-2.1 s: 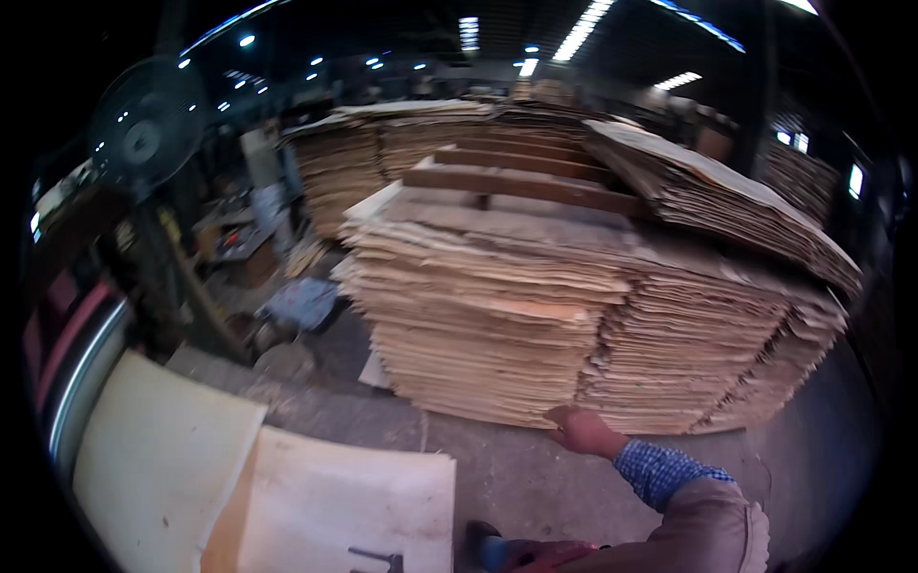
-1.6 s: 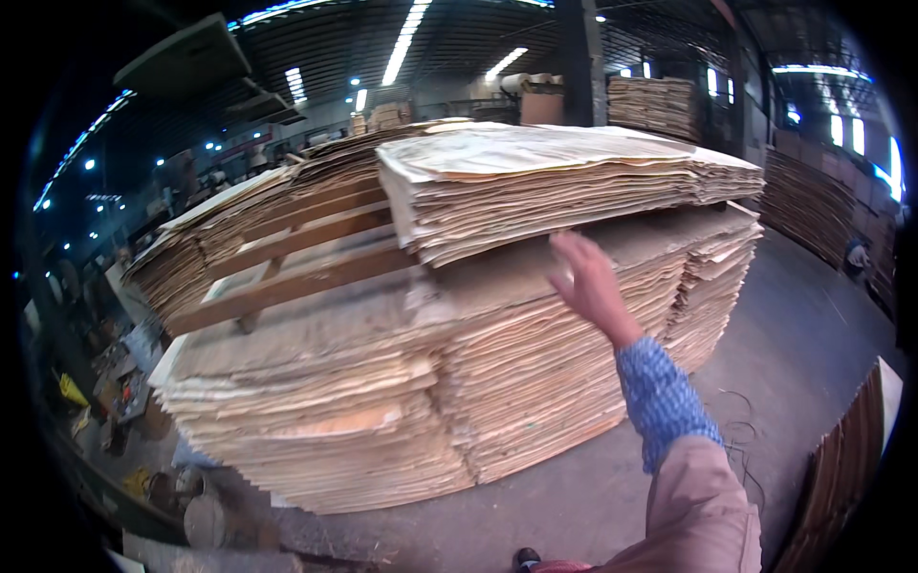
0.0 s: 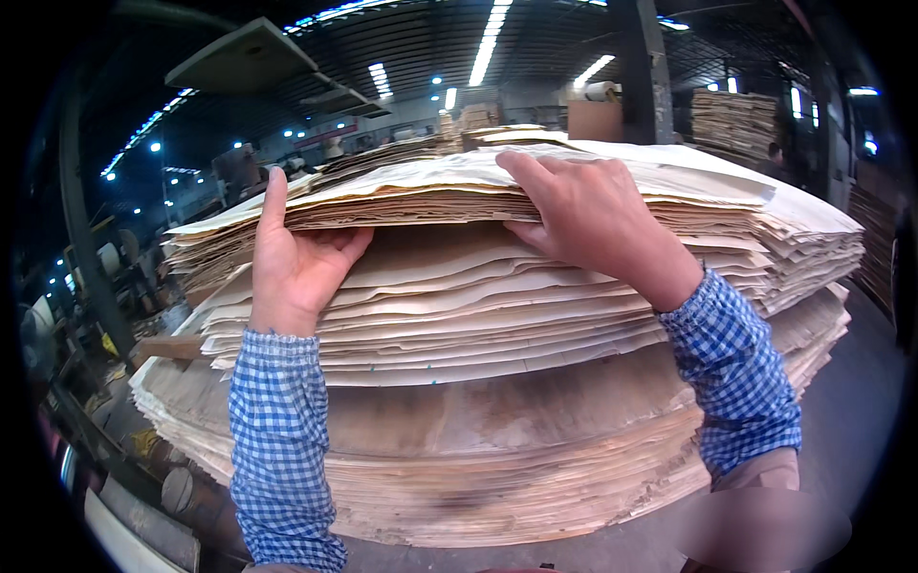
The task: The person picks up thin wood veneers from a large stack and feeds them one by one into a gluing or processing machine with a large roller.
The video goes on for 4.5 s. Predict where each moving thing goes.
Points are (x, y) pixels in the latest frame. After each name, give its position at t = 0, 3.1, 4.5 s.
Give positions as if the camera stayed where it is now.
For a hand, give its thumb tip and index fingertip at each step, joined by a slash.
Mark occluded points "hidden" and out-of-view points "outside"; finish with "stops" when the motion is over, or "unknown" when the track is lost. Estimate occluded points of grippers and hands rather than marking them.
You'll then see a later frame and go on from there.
bundle of pale wood veneers: (445, 189) (473, 497) (123, 519)
left hand: (286, 176)/(327, 181) outside/(512, 570) (171, 570)/(176, 562)

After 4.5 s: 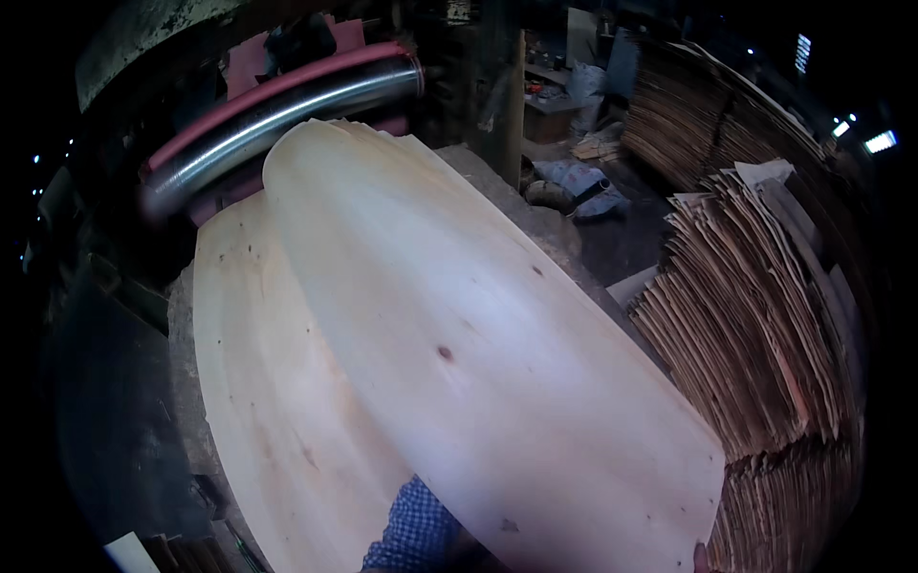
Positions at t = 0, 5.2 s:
bundle of pale wood veneers: (480, 337) (333, 368)
left hand: (436, 403)/(457, 394) outside

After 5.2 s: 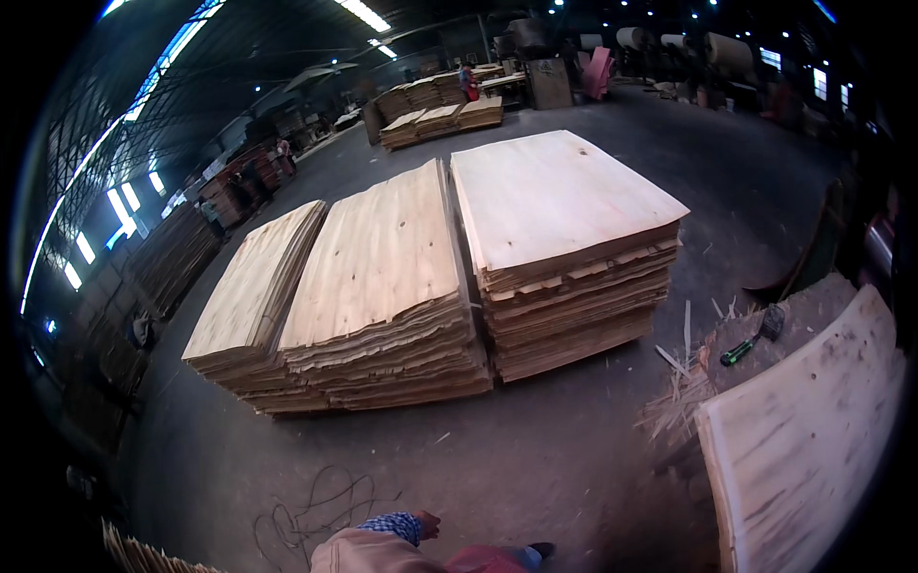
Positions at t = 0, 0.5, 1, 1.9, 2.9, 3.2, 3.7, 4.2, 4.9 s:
left hand: (447, 517)/(446, 524) (485, 517)/(486, 515) (447, 497)/(447, 498) outside unknown

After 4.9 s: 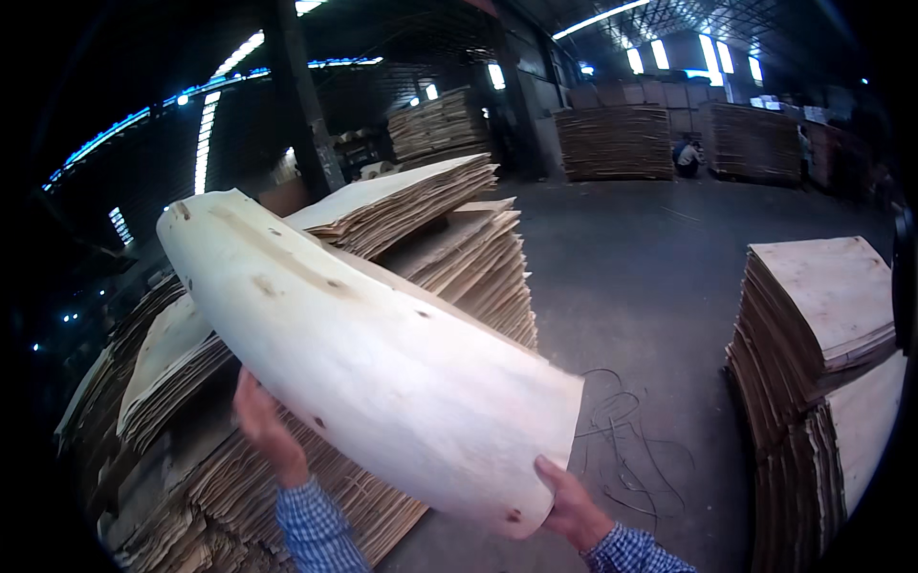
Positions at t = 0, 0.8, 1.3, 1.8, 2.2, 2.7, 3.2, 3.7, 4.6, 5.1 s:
bundle of pale wood veneers: (366, 351) (430, 404) (301, 570) hidden hidden hidden hidden hidden hidden hidden
right hand: (533, 460)/(509, 459) (742, 532)/(726, 524) (688, 464)/(676, 474) (500, 567)/(499, 567) unknown

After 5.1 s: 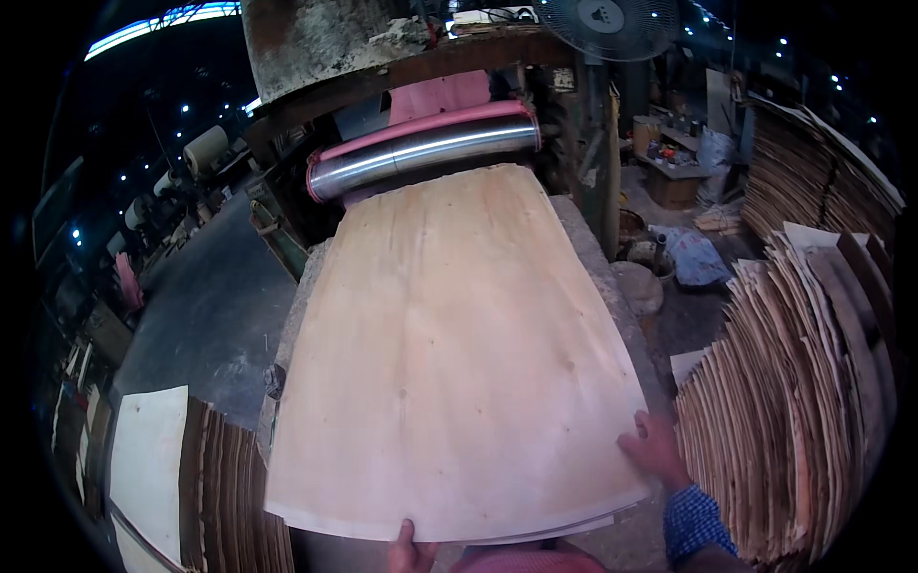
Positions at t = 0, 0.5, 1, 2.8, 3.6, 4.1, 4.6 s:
tan veneer sheet with white edge: (452, 337) (455, 326) (432, 251) hidden hidden hidden hidden
pale streaked veneer sheet: hidden hidden (478, 411) (425, 312) (364, 244) (364, 244) hidden
pale veneer sheet with brown marks: hidden hidden hidden (452, 500) (452, 500) (372, 395) (397, 379)
left hand: (402, 520)/(415, 513) (374, 522)/(403, 515) (373, 334)/(383, 335) (321, 446)/(330, 431) (409, 468)/(424, 462) (368, 504)/(392, 483) (387, 490)/(398, 491)
right hand: (631, 439)/(639, 415) (653, 375)/(634, 366) (611, 437)/(627, 412) (660, 329)/(641, 316) unknown

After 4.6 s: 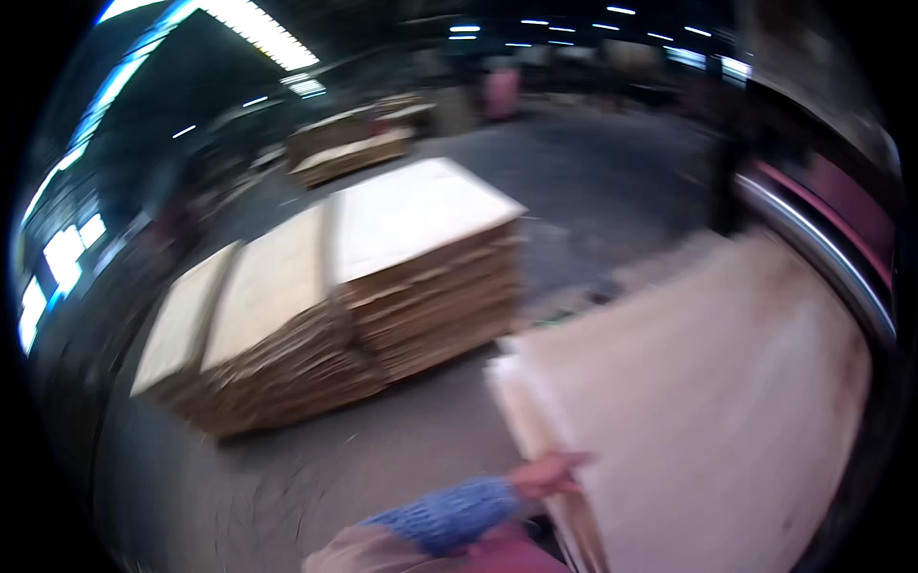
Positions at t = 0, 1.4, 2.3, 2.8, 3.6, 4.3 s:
pale veneer sheet with brown marks: (710, 401) (826, 322) hidden hidden hidden hidden
tan veneer sheet with white patches: hidden (798, 467) (805, 431) (835, 351) (867, 322) (867, 322)
pale veneer sheet with knots and brown streak: hidden hidden hidden (647, 481) (724, 432) (744, 419)
left hand: (587, 460)/(587, 466) (553, 449)/(573, 465) (534, 445)/(549, 451) (678, 364)/(684, 365) (546, 443)/(567, 471) (547, 451)/(561, 456)

